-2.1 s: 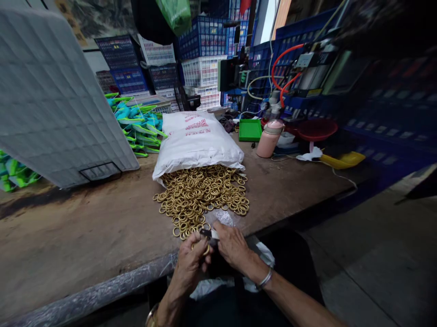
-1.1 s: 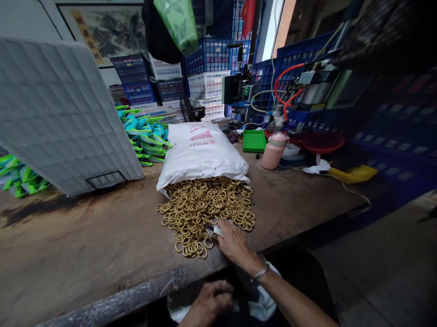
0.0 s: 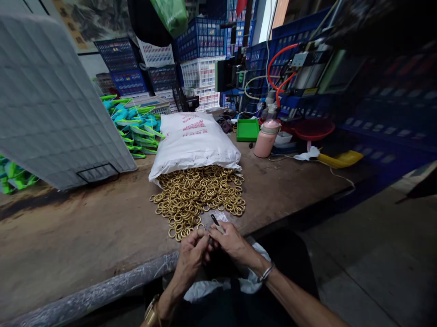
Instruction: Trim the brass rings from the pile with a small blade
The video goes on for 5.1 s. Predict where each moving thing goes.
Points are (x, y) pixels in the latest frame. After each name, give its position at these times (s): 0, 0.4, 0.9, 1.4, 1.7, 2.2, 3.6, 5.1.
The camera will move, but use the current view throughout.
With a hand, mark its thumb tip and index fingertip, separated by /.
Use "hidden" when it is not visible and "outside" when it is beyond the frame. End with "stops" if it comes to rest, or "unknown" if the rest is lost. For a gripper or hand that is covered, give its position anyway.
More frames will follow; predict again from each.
small blade with white-wrapped handle: (218, 225) (219, 221) (219, 224) (210, 237) (208, 238) (216, 222) (211, 219) (204, 235)
brass ring: (208, 234) (207, 234) (208, 233) (201, 234) (199, 234) (199, 236) hidden hidden
brass ring: hidden hidden hidden hidden hidden hidden (202, 223) (195, 233)
left hand: (211, 234)/(212, 240) (207, 234)/(210, 242) (209, 235)/(210, 242) (203, 234)/(203, 238) (202, 233)/(202, 239) (199, 238)/(200, 243) (194, 237)/(196, 238) (197, 233)/(198, 241)
right hand: (209, 229)/(213, 236) (210, 227)/(213, 239) (211, 227)/(212, 237) (218, 243)/(210, 239) (219, 243)/(210, 238) (223, 231)/(216, 228) (207, 221)/(206, 223) (211, 240)/(205, 239)

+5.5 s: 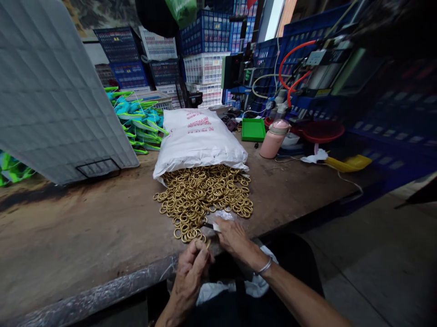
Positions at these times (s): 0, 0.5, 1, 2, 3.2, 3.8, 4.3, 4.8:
small blade with white-wrapped handle: (214, 227) (205, 216) (223, 212) (223, 217) (213, 234) (215, 230) (220, 226) (225, 221)
handful of brass rings: hidden (194, 266) hidden hidden hidden hidden (194, 257) (199, 256)
brass ring: hidden hidden (219, 219) (211, 228) (204, 233) (208, 237) hidden hidden
left hand: (206, 245)/(208, 257) (198, 243)/(201, 241) (207, 235)/(207, 241) (213, 228)/(213, 238) (206, 234)/(204, 241) (207, 240)/(208, 249) (198, 234)/(200, 233) (203, 232)/(203, 232)
right hand: (221, 233)/(215, 229) (211, 220)/(209, 217) (229, 217)/(226, 214) (213, 221)/(217, 228) (226, 242)/(214, 236) (226, 237)/(219, 233) (223, 229)/(222, 225) (222, 224)/(222, 226)

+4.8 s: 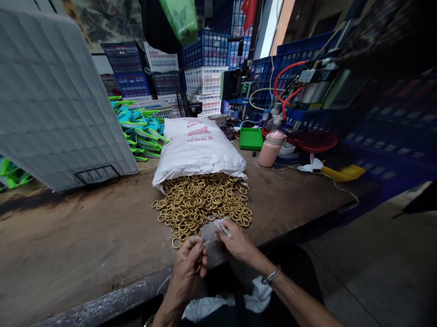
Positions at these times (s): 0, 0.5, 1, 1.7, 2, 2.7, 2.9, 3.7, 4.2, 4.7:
small blade with white-wrapped handle: (224, 230) (220, 228) (217, 234) (211, 245) (220, 230) (207, 233) (216, 225) (218, 234) stops
handful of brass rings: (198, 267) hidden hidden hidden hidden (177, 271) (191, 271) hidden hidden hidden
brass ring: (217, 235) (212, 246) (207, 242) (206, 246) (205, 247) hidden hidden hidden hidden hidden
brass ring: hidden hidden hidden hidden hidden hidden (216, 231) (208, 239) stops
left hand: (202, 242)/(202, 241) (208, 246)/(212, 248) (209, 243)/(210, 254) unknown
right hand: (221, 233)/(221, 235) (213, 237)/(214, 241) (211, 237)/(215, 245) (219, 253)/(212, 249) (227, 238)/(221, 234) (215, 238)/(211, 232) (225, 232)/(218, 226) (210, 235)/(213, 244) (213, 234)/(214, 243) (214, 237)/(215, 246)

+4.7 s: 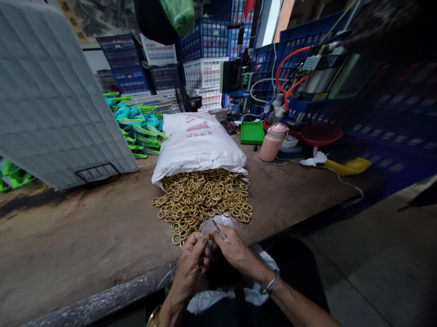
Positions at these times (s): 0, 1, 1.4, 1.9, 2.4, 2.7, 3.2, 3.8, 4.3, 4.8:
small blade with white-wrapped handle: (220, 231) (210, 220) (213, 218) (217, 223) (218, 220) (217, 225) (217, 221) (217, 226) (210, 241) (204, 238)
handful of brass rings: hidden (195, 264) (192, 258) (197, 256) (202, 255) hidden hidden hidden hidden (169, 260)
brass ring: hidden hidden hidden (206, 236) (205, 231) (206, 234) (205, 235) (204, 237) (199, 241) hidden
left hand: (204, 236)/(204, 245) (198, 240)/(204, 246) (194, 237)/(197, 244) (205, 233)/(204, 234) (205, 233)/(205, 238) (205, 232)/(204, 240) (204, 234)/(205, 242) (202, 236)/(204, 245) (203, 239)/(201, 248) (171, 237)/(176, 243)
right hand: (213, 233)/(214, 242) (218, 224)/(213, 217) (219, 221)/(215, 219) (207, 235)/(213, 236) (208, 225)/(210, 232) (207, 228)/(213, 236) (207, 229)/(210, 235) (211, 229)/(212, 238) (219, 245)/(211, 241) (211, 241)/(206, 238)

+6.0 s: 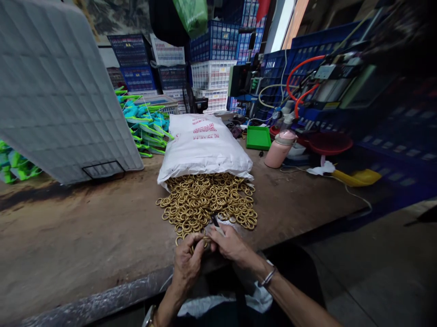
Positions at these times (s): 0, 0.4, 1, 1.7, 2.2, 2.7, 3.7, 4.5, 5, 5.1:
small blade with white-wrapped handle: (218, 227) (216, 229) (211, 239) (215, 228) (203, 238) (219, 225) (221, 232) (214, 246) (217, 236) (216, 234)
handful of brass rings: (192, 249) hidden hidden (186, 262) (163, 256) (190, 251) hidden hidden hidden (190, 275)
brass ring: hidden hidden hidden hidden hidden (207, 237) (211, 245) (206, 244) (207, 255) hidden
left hand: (206, 241)/(208, 241) (208, 236)/(209, 246) (206, 236)/(204, 242) (190, 238)/(191, 245) (166, 240)/(169, 237) (204, 242)/(202, 234) (210, 244)/(211, 255) (208, 244)/(207, 252) (204, 254)/(203, 266) (191, 252)/(191, 262)
right hand: (207, 231)/(210, 239) (207, 231)/(209, 241) (217, 246)/(212, 244) (221, 235)/(216, 233) (210, 243)/(206, 237) (211, 237)/(210, 236) (211, 235)/(213, 244) (225, 253)/(216, 247) (226, 246)/(219, 241) (224, 242)/(218, 238)

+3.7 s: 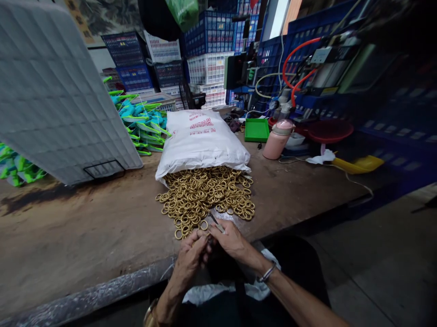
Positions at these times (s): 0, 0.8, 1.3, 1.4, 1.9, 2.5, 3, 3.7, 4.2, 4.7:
small blade with white-wrapped handle: (218, 223) (212, 237) (215, 228) (214, 226) (203, 220) (213, 227) (214, 217) (216, 218) (212, 228) (211, 229)
handful of brass rings: hidden hidden hidden (185, 263) (170, 256) hidden hidden hidden hidden hidden
brass ring: (208, 235) (203, 235) (203, 244) hidden hidden hidden hidden hidden hidden hidden
left hand: (207, 235)/(208, 245) (204, 234)/(204, 242) (199, 244)/(199, 255) (186, 242)/(188, 251) (171, 239)/(175, 234) (203, 231)/(205, 234) (207, 228)/(209, 231) (206, 225)/(208, 232) (203, 224)/(204, 233) (203, 230)/(204, 242)
right hand: (208, 226)/(211, 235) (223, 243)/(214, 238) (224, 237)/(217, 232) (222, 233)/(217, 230) (209, 225)/(206, 219) (210, 230)/(205, 230) (207, 218)/(207, 229) (208, 218)/(211, 225) (221, 235)/(213, 233) (221, 233)/(214, 229)

